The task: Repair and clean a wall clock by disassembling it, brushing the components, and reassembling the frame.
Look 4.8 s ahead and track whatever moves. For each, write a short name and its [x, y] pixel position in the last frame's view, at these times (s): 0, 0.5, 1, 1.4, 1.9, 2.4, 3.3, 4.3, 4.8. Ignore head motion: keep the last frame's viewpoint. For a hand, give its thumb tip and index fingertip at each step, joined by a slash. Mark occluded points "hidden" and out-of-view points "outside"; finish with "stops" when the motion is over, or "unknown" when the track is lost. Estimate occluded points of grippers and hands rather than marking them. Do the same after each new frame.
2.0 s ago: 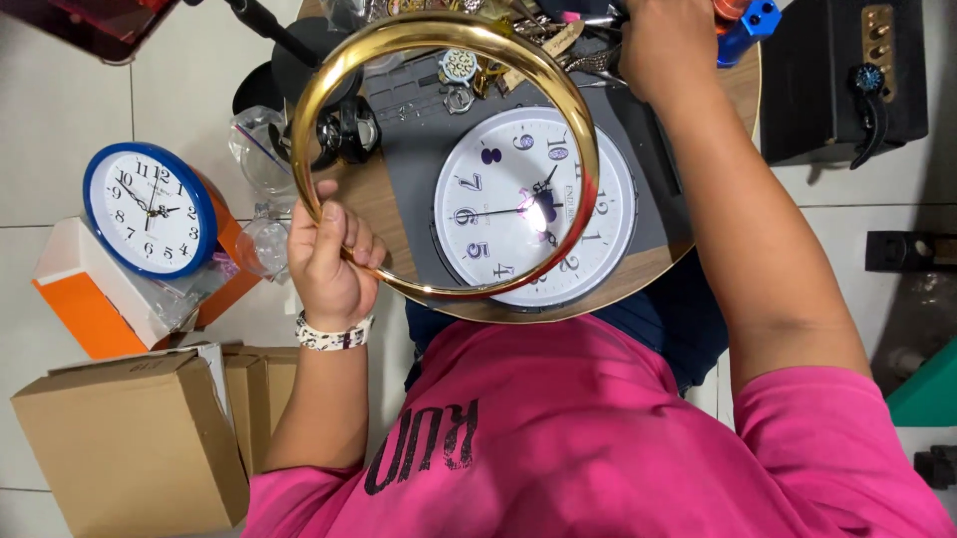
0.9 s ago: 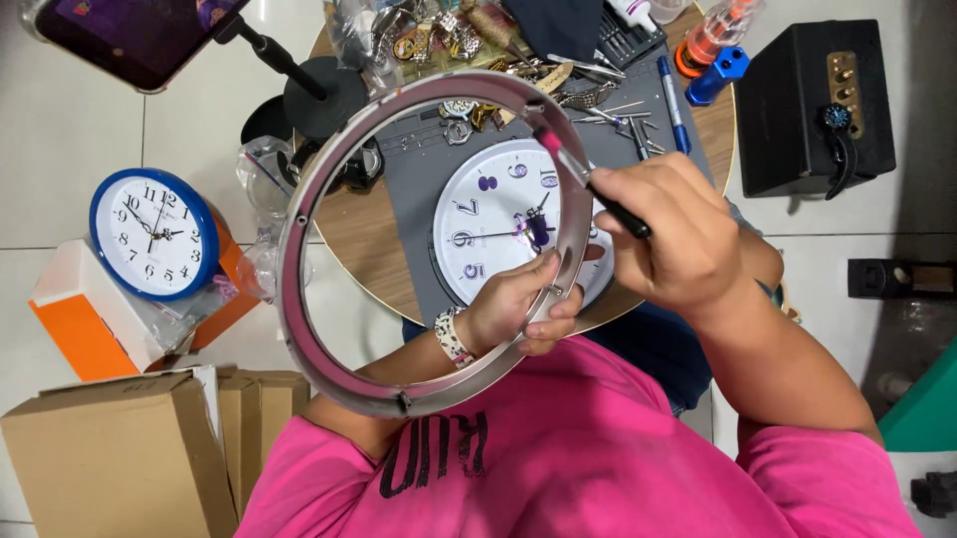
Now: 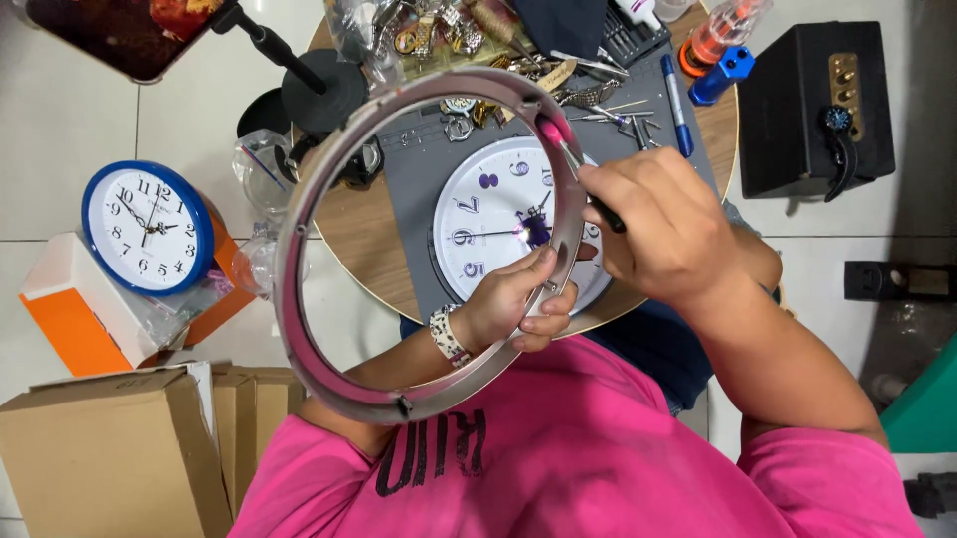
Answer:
gold clock frame ring: [429, 244] [431, 242] [409, 229] [392, 210] [423, 149] [459, 144] [426, 157] [422, 175] [424, 166]
pink-bristled brush with black handle: [585, 178] [583, 183] [584, 183] [577, 223] [598, 216] [612, 197] [591, 221] [545, 289] [551, 283]
left hand: [554, 251]/[573, 259] [550, 249]/[580, 254] [531, 227]/[566, 220] [525, 214]/[553, 226] [538, 160]/[579, 183] [550, 158]/[586, 161] [543, 152]/[582, 156] [523, 130]/[568, 119] [510, 115]/[556, 105]
right hand: [584, 212]/[575, 171] [579, 209]/[578, 176] [570, 215]/[566, 193] [578, 226]/[573, 208] [596, 213]/[588, 196] [607, 211]/[603, 190] [594, 234]/[589, 214] [555, 299]/[547, 276] [560, 296]/[554, 280]

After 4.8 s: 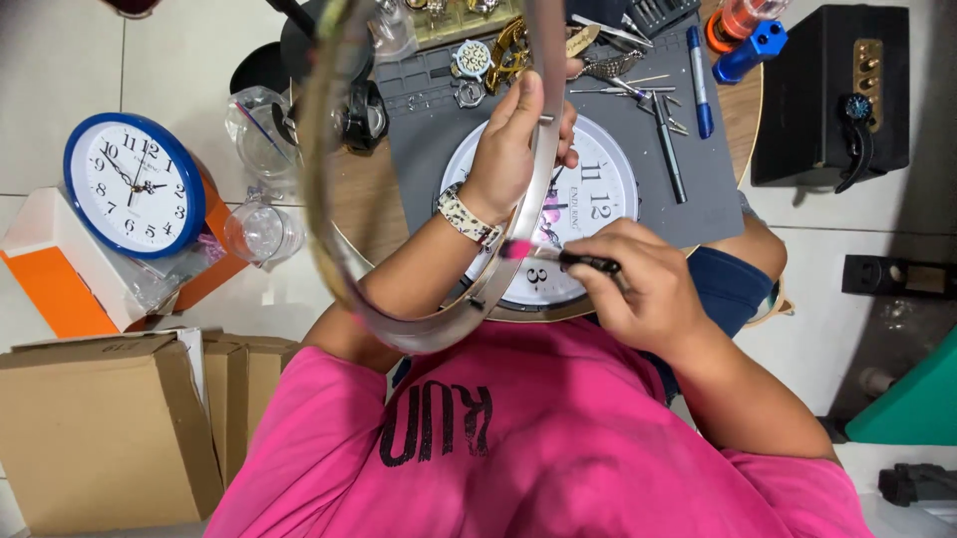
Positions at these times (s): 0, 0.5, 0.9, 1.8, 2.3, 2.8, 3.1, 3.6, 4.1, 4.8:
gold clock frame ring: [434, 127] [391, 125] [394, 126] [423, 141] [433, 146] [467, 163] [465, 188] [450, 214] [423, 194] [429, 169]
pink-bristled brush with black handle: [564, 257] [547, 283] [547, 277] [525, 320] [543, 338] [530, 324] [509, 184] [550, 88] [560, 97] [535, 120]
left hand: [530, 75]/[578, 67] [514, 32]/[555, 48] [509, 27]/[538, 45] [490, 23]/[520, 29] [456, 22]/[491, 21] [482, 34]/[517, 28] [503, 60]/[545, 23] [523, 100]/[561, 91] [524, 93]/[563, 77] [528, 107]/[556, 109]
right hand: [573, 271]/[566, 254] [560, 290]/[548, 272] [562, 284]/[550, 269] [547, 317]/[522, 310] [576, 330]/[542, 328] [574, 327]/[535, 303] [531, 206]/[517, 164] [564, 102]/[564, 68] [549, 122]/[555, 83] [566, 171]/[531, 130]

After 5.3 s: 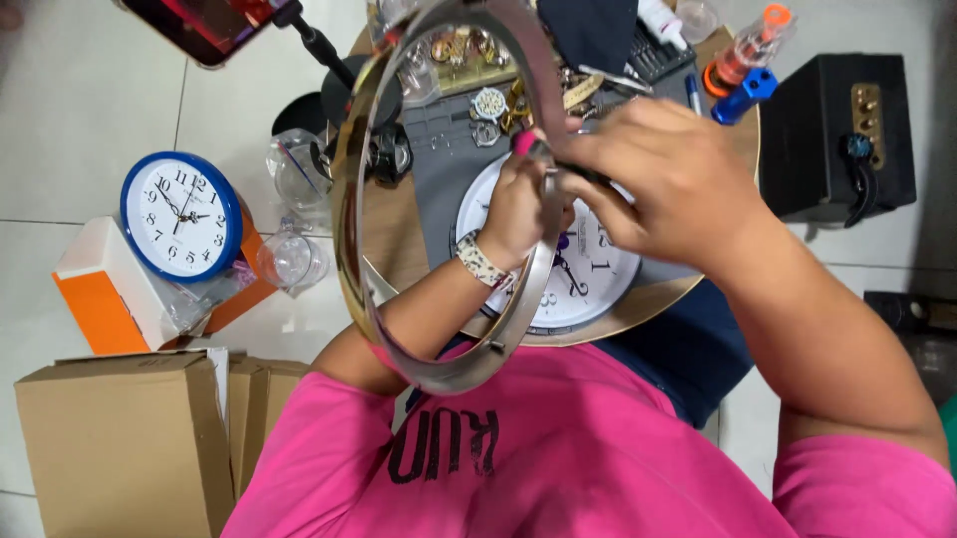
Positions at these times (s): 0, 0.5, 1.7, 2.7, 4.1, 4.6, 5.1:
gold clock frame ring: [450, 188] [560, 201] [545, 139] [526, 179] [516, 122] [356, 134] [387, 150]
pink-bristled brush with black handle: [576, 167] [763, 294] [727, 345] [707, 246] [562, 274] [617, 239] [620, 313]
left hand: [579, 192]/[577, 138] [477, 100]/[500, 76] [429, 69]/[436, 33] [434, 131]/[439, 138] [464, 85]/[468, 86] [507, 107]/[553, 92] [506, 111]/[548, 97]
right hand: [562, 180]/[558, 148] [796, 343]/[765, 281] [725, 381]/[690, 325] [721, 249]/[711, 239] [557, 297]/[563, 280] [633, 247]/[626, 231] [659, 307]/[620, 299]

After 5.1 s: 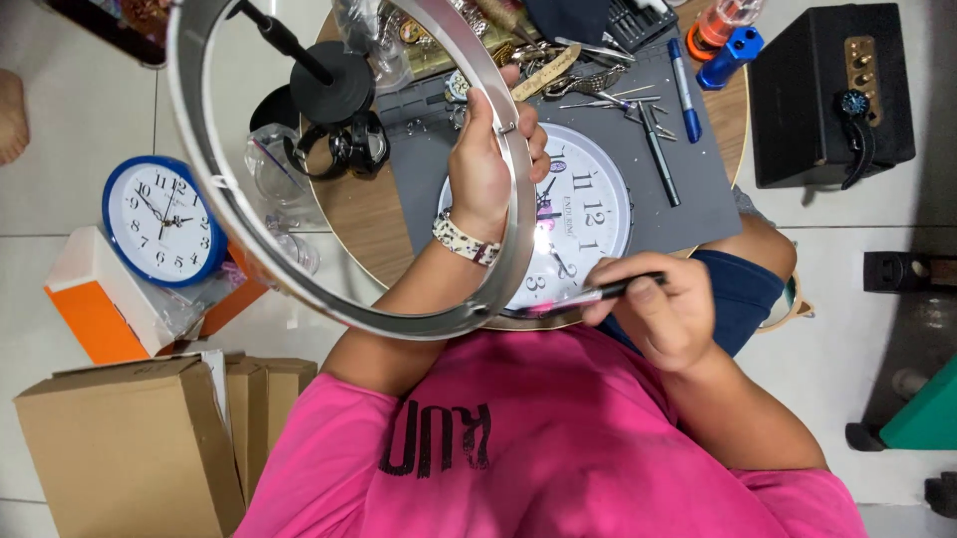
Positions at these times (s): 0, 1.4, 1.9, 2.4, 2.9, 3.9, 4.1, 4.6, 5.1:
gold clock frame ring: [351, 138] [559, 210] [552, 205] [579, 238] [636, 186] [541, 52] [410, 109] [329, 183] [395, 200]
pink-bristled brush with black handle: [598, 293] [756, 357] [763, 376] [791, 227] [716, 195] [558, 341] [672, 131] stops
left hand: [473, 88]/[516, 70] [463, 103]/[482, 66] [445, 96]/[457, 55] [553, 197]/[526, 89] [598, 179]/[562, 19] [358, 99]/[389, 95] [222, 178]/[252, 194] [187, 279]/[208, 255] [389, 264]/[372, 270]
right hand: [637, 284]/[599, 279] [775, 399]/[741, 337] [772, 433]/[760, 347] [811, 285]/[825, 186] [708, 234]/[731, 162] [564, 371]/[545, 339] [682, 143]/[671, 120] [664, 148]/[667, 125] [786, 294]/[812, 274]

